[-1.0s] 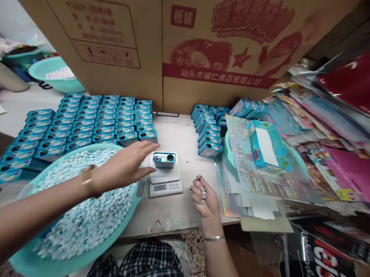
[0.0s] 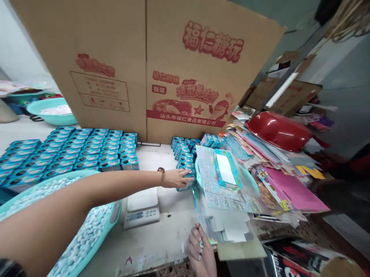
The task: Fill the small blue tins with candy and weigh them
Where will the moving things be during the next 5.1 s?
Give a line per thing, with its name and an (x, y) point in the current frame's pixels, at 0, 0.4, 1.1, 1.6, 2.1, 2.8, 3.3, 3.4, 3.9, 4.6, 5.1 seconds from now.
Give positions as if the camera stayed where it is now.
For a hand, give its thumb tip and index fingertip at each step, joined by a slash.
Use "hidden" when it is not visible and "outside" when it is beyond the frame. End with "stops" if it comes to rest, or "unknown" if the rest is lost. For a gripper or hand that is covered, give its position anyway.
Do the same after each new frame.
small blue candy tin: hidden outside (29, 204) (143, 188) (144, 188) (142, 186) (145, 186) (144, 186) (135, 182) (142, 185) (140, 186)
small handful of pale blue candies: (201, 245) (181, 233) (158, 209) (176, 210) (175, 201) (159, 176) (151, 172) (155, 172) (179, 203) (152, 172) (171, 181)
left hand: (182, 184)/(184, 187) (89, 171)/(98, 147) (27, 214)/(34, 189) (140, 195)/(146, 172) (73, 194)/(74, 174) (136, 192)/(142, 174) (145, 191)/(148, 181) (145, 192)/(147, 179) (113, 186)/(117, 170) (143, 192)/(146, 179) (130, 190)/(134, 172)
right hand: (199, 229)/(197, 227) (180, 220)/(181, 219) (155, 196)/(160, 199) (178, 197)/(184, 198) (176, 190)/(180, 192) (165, 161)/(161, 167) (156, 161)/(152, 167) (160, 161)/(156, 166) (180, 192)/(181, 196) (157, 161)/(153, 167) (174, 170)/(172, 174)

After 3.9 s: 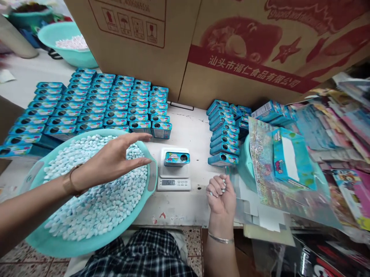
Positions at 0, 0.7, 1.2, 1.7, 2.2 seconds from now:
small blue candy tin: (177, 158) (179, 158) (177, 159) (177, 159) (184, 165)
small handful of pale blue candies: (223, 187) (200, 150) (222, 164) (220, 170) (221, 184)
left hand: (151, 160)/(152, 138) (181, 167)/(184, 151) (168, 164)/(171, 142) (175, 165)/(178, 145) (181, 165)/(187, 162)
right hand: (226, 175)/(226, 180) (210, 136)/(201, 143) (228, 150)/(226, 157) (228, 154)/(224, 162) (228, 172)/(222, 177)

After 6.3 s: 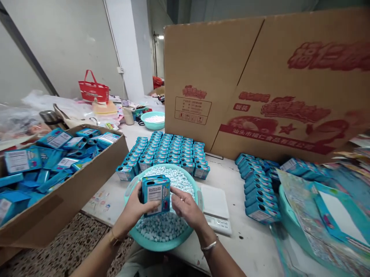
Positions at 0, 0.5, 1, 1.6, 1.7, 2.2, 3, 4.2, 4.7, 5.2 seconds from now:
small blue candy tin: (154, 180) (163, 189) (138, 183) (150, 183) (154, 185) (157, 183) (156, 177) (153, 190) (154, 179) (156, 177)
small blue candy tin: (156, 195) (154, 190) (139, 194) (151, 193) (155, 194) (158, 192) (156, 187) (153, 200) (155, 190) (156, 187)
left hand: (158, 200)/(152, 181) (165, 198)/(152, 178) (133, 203)/(139, 173) (146, 201)/(151, 174) (150, 202)/(155, 177) (160, 198)/(157, 179) (162, 191)/(151, 173) (148, 204)/(153, 189) (162, 193)/(152, 175) (161, 193)/(153, 174)
right hand: (173, 192)/(167, 188) (168, 190)/(168, 198) (155, 230)/(156, 206) (166, 189)/(163, 181) (168, 183)/(167, 174) (171, 171)/(169, 174) (166, 156)/(162, 165) (170, 187)/(174, 181) (163, 163)/(163, 166) (163, 165)/(162, 168)

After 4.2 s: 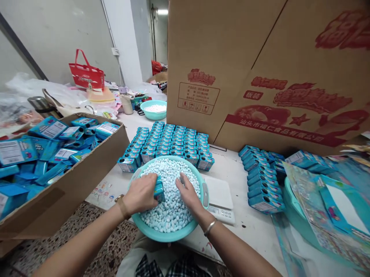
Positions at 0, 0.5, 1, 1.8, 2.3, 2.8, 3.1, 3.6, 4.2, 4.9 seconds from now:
small blue candy tin: (158, 182) (159, 172) (161, 170) (161, 177) (153, 183) (147, 181) (156, 177) (161, 178) (161, 175) (231, 171)
small blue candy tin: (158, 192) (160, 183) (161, 180) (161, 188) (150, 197) (143, 194) (156, 188) (157, 190) (158, 187) (230, 183)
handful of pale blue candies: hidden hidden hidden hidden hidden hidden (178, 174) (184, 167) (190, 179) (262, 195)
left hand: (154, 197)/(158, 182) (168, 186)/(157, 168) (167, 186)/(157, 167) (167, 193)/(158, 173) (159, 203)/(150, 174) (150, 200)/(141, 175) (159, 194)/(151, 172) (162, 199)/(157, 172) (166, 193)/(157, 168) (241, 191)/(231, 166)
right hand: (176, 179)/(178, 173) (169, 156)/(168, 158) (170, 158)/(169, 161) (178, 159)/(166, 160) (179, 165)/(173, 162) (165, 187)/(166, 189) (178, 160)/(177, 164) (185, 154)/(185, 159) (189, 168)/(185, 168) (265, 181)/(260, 184)

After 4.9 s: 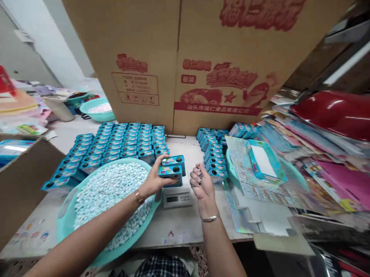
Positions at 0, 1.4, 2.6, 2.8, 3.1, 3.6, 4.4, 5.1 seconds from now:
small blue candy tin: (173, 162) (180, 173) (179, 171) (178, 171) (178, 171) (180, 170) (181, 170) (177, 170)
small blue candy tin: (171, 175) (114, 190) (118, 191) stops
handful of pale blue candies: (199, 176) (212, 183) (190, 157) (202, 158) hidden hidden hidden hidden
left hand: (177, 181)/(170, 158) (119, 193)/(107, 178) (179, 177)/(177, 162) (176, 175)/(174, 161) (171, 170)/(172, 164) (175, 169)/(173, 171) (182, 167)/(181, 169) (172, 169)/(172, 163)
right hand: (200, 162)/(198, 166) (213, 172)/(212, 174) (195, 147)/(190, 152) (206, 148)/(201, 152) (218, 156)/(214, 161) (188, 159)/(188, 164) (195, 156)/(194, 162) unknown

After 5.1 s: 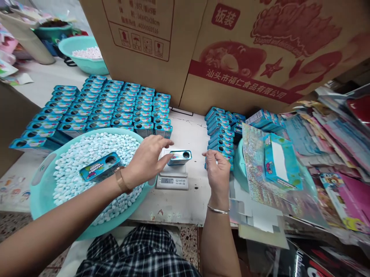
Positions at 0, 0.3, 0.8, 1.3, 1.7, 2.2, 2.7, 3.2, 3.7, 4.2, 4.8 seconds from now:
small blue candy tin: (180, 157) (183, 157) (179, 158) (180, 158) (179, 157) (180, 157) (180, 156) (180, 156) (185, 155) (185, 158) (207, 181)
handful of pale blue candies: hidden hidden hidden (217, 167) (210, 159) (199, 147) (214, 164) (214, 158) (201, 164) hidden hidden
left hand: (174, 155)/(174, 147) (184, 161)/(184, 144) (178, 162)/(178, 144) (176, 160)/(176, 142) (177, 161)/(177, 143) (177, 162)/(178, 147) (174, 162)/(177, 145) (176, 158)/(178, 148) (186, 156)/(185, 158) (191, 146)/(188, 139) (216, 172)/(213, 162)

